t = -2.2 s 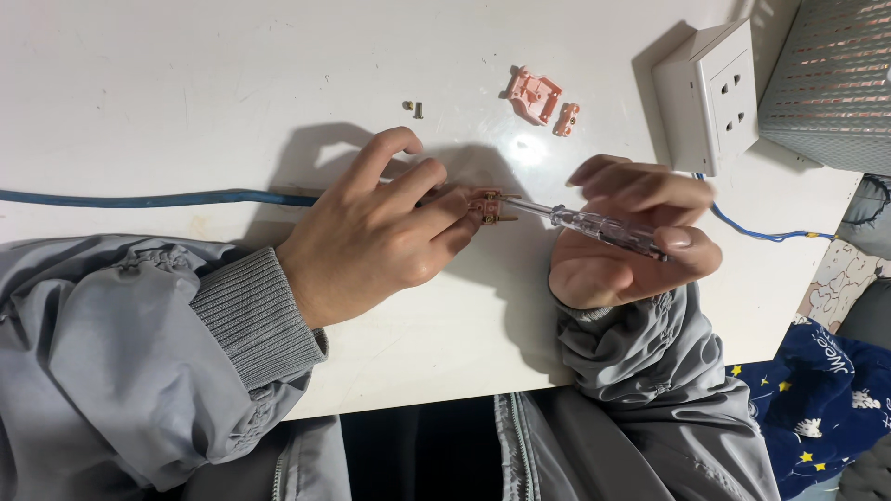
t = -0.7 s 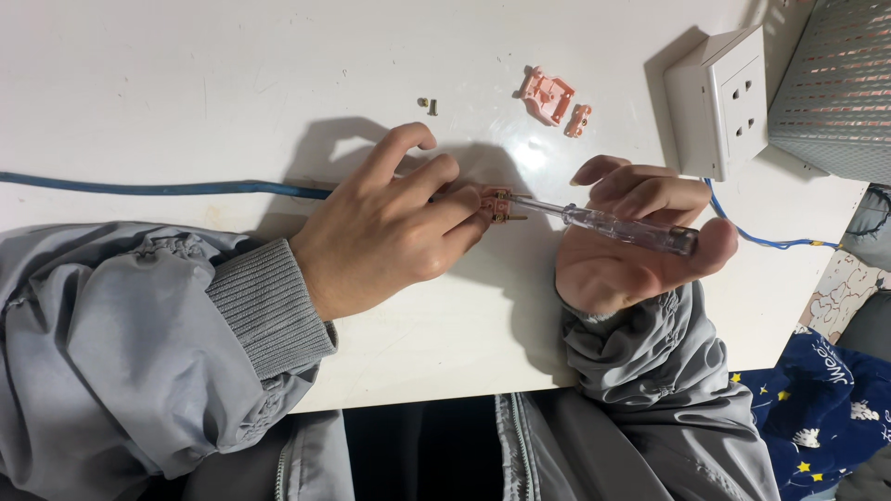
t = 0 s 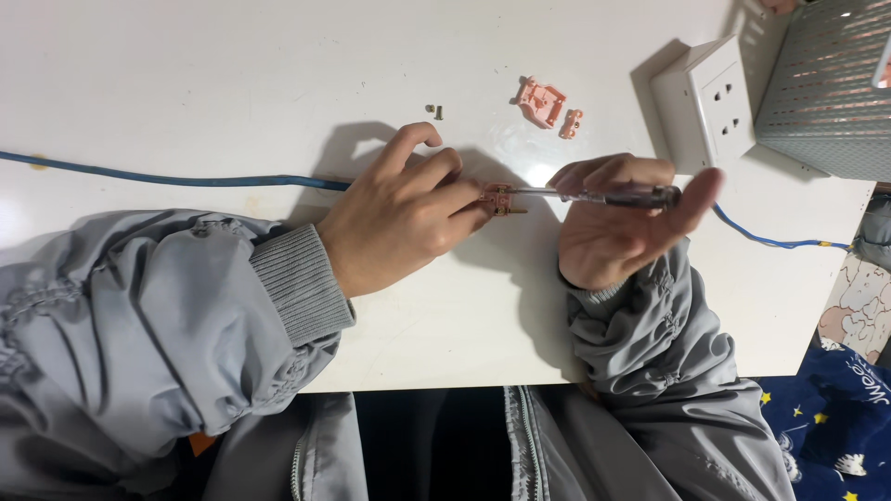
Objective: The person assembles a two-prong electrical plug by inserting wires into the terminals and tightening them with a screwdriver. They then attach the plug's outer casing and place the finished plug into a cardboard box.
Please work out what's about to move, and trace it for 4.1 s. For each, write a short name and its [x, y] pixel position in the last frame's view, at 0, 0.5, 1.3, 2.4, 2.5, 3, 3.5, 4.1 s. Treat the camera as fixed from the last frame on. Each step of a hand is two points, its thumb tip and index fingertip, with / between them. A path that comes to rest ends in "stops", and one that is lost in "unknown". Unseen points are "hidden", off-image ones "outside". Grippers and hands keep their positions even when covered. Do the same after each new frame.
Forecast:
clear-handled screwdriver: [592, 195] [602, 203] [590, 229] [572, 233] stops
blue cable with stripped wires: [209, 182] [180, 185] [206, 181] [217, 181] stops
left hand: [465, 188]/[470, 207] [462, 188]/[451, 221] [459, 184]/[456, 212] [465, 191]/[465, 207] stops
right hand: [625, 227]/[714, 184] [631, 211]/[705, 185] [611, 244]/[665, 231] [602, 260]/[653, 233] [609, 254]/[651, 235] [606, 259]/[642, 233] [605, 261]/[640, 231] [608, 264]/[649, 234]

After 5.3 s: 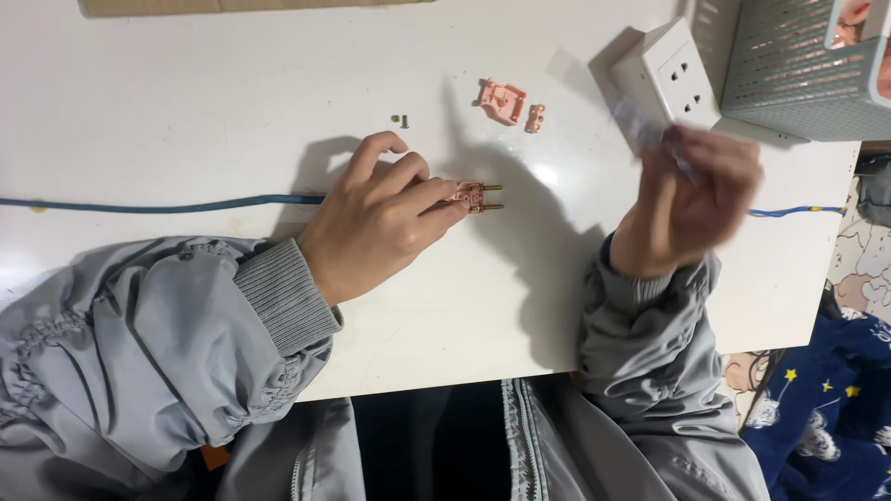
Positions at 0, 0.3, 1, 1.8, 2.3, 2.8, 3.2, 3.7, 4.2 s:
clear-handled screwdriver: [640, 128] [597, 80] [582, 85] stops
blue cable with stripped wires: [195, 207] [179, 215] [131, 222] [87, 213] [100, 216] [105, 218] [109, 216] stops
left hand: [449, 186]/[451, 205] [460, 194]/[472, 188] [464, 213]/[478, 175] [438, 183]/[430, 191] [455, 218]/[465, 179] [456, 208]/[455, 191] stops
right hand: [656, 148]/[678, 155] [606, 112]/[618, 88] [472, 218]/[476, 176] [476, 213]/[486, 184] [473, 218]/[483, 188] [481, 199]/[482, 189] [485, 200]/[483, 186] [485, 196]/[482, 187] [471, 228]/[484, 179]

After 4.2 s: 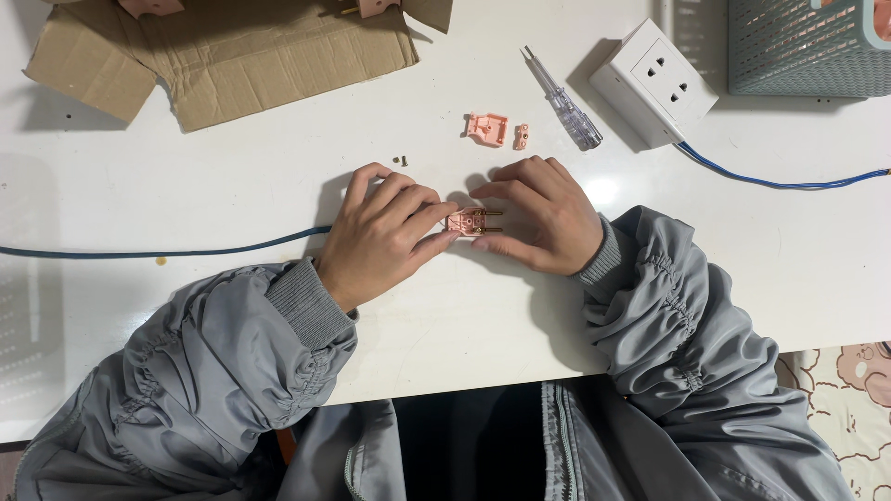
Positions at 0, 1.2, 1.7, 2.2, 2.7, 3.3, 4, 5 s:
clear-handled screwdriver: [564, 102] [564, 102] [564, 102] [564, 102] [564, 102] [564, 102] [564, 102] [589, 123]
pink two-prong plug body: [468, 221] [470, 201] [474, 206] [470, 202] [466, 201] [462, 202] stops
small pink clamp bar: [521, 136] [521, 136] [521, 136] [525, 135] [517, 161] [476, 201] [479, 201] [481, 207]
blue cable with stripped wires: [198, 252] [149, 216] [162, 185] [211, 148] stops
left hand: [455, 225]/[452, 208] [400, 82]/[404, 52] [425, 99]/[430, 70] [479, 226]/[477, 180] [471, 212]/[473, 184] [469, 211]/[459, 184] [475, 217]/[470, 170] [475, 214]/[467, 197]
right hand: [471, 239]/[476, 196] [491, 224]/[479, 182] [505, 217]/[496, 173] [526, 151]/[539, 118] [513, 176]/[521, 142] [475, 215]/[479, 184] [521, 180]/[523, 151] [618, 132]/[636, 120]

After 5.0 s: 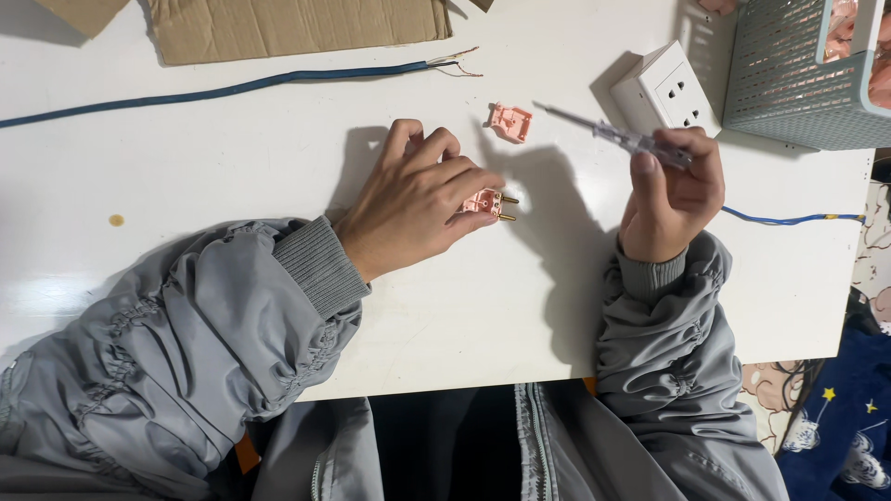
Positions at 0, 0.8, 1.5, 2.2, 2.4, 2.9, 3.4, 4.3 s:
clear-handled screwdriver: [615, 135] [572, 208] [556, 208] stops
left hand: [494, 212]/[489, 193] [494, 221]/[481, 193] [499, 233]/[467, 204] [504, 226]/[479, 193] stops
right hand: [645, 149]/[662, 140] [603, 214]/[605, 196] [589, 224]/[608, 185] [598, 206]/[602, 198] [596, 212]/[602, 206] [592, 208]/[593, 204] [601, 207]/[604, 202] [577, 215]/[593, 198]

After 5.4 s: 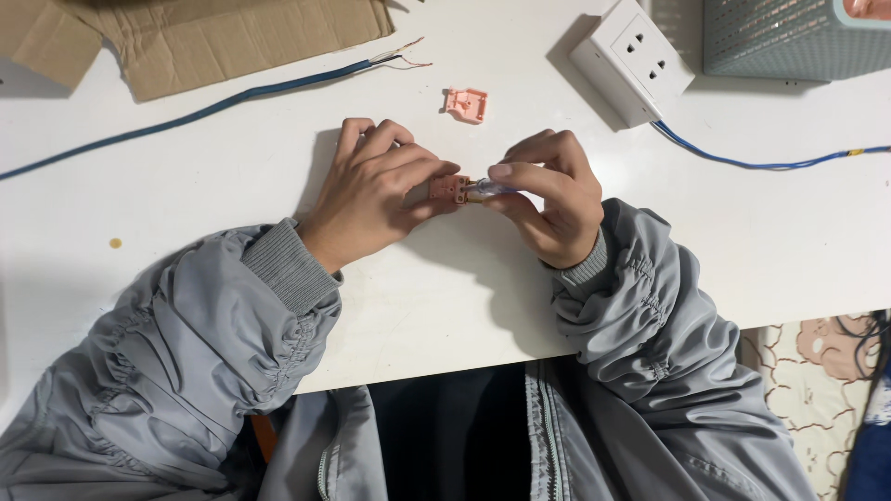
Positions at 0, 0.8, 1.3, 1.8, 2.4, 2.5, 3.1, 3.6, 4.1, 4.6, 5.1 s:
clear-handled screwdriver: [486, 189] [498, 184] [585, 116] [579, 116] [567, 100] [565, 94] [525, 117] stops
pink plug cover: [465, 106] [465, 106] [465, 106] [465, 106] [465, 106] [465, 106] [465, 106] [458, 138] [455, 178] [447, 196] [445, 196]
left hand: [460, 199]/[450, 173] [460, 209]/[461, 177] [454, 199]/[462, 164] [445, 194]/[467, 167] [469, 204]/[467, 179] [469, 204]/[464, 188] [460, 209]/[450, 166] [451, 187]/[453, 127] [450, 211]/[448, 158] [433, 220]/[424, 187] [434, 213]/[436, 186]
right hand: [497, 195]/[499, 169] [504, 191]/[503, 159] [627, 99]/[638, 72] [620, 99]/[630, 72] [591, 68]/[616, 53] [586, 65]/[612, 47] [484, 126]/[495, 90] [474, 146]/[469, 140] [460, 203]/[465, 163] [454, 212]/[461, 180] [451, 211]/[457, 181]

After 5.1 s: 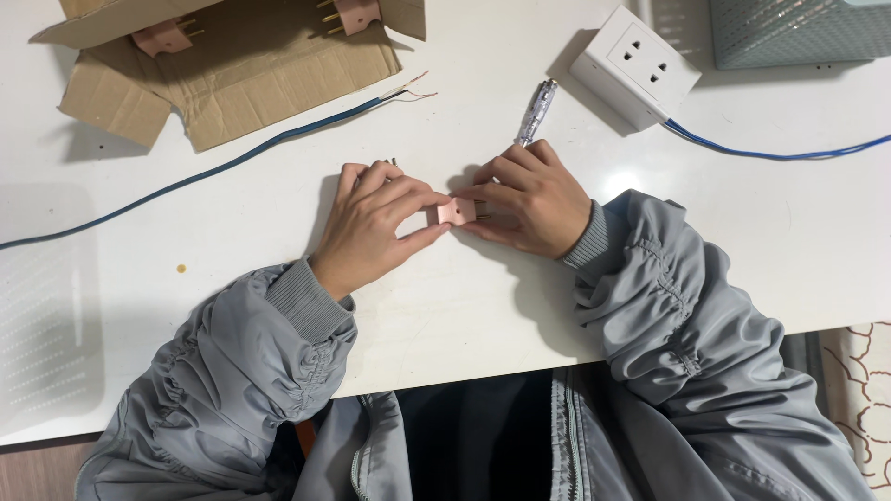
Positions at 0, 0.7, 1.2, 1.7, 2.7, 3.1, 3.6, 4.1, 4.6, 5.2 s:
pink two-prong plug body: [457, 214] [464, 221] [456, 222] [455, 195] [325, 101] [344, 105] [387, 132] [391, 131] [389, 134] [395, 139]
pink plug cover: [457, 210] [463, 214] [456, 215] [455, 192] [325, 99] [344, 103] [387, 130] [391, 129] [389, 131] [395, 137]
small metal nut: hidden [389, 163] [389, 163] [389, 163] [389, 163] [386, 155] [393, 144] stops
left hand: [445, 226]/[444, 201] [449, 229]/[453, 204] [440, 227]/[443, 208] [440, 215]/[437, 174] [324, 123]/[308, 90] [338, 129]/[326, 95] [387, 151]/[380, 117] [390, 157]/[388, 124] [384, 154]/[385, 124] [382, 159]/[373, 113]
right hand: [461, 224]/[465, 195] [465, 228]/[466, 204] [458, 237]/[469, 211] [467, 211]/[471, 187] [392, 170]/[395, 156] [387, 163]/[396, 156] [405, 147]/[404, 140] [402, 147]/[415, 136] [408, 139]/[421, 103] [407, 141]/[414, 151]

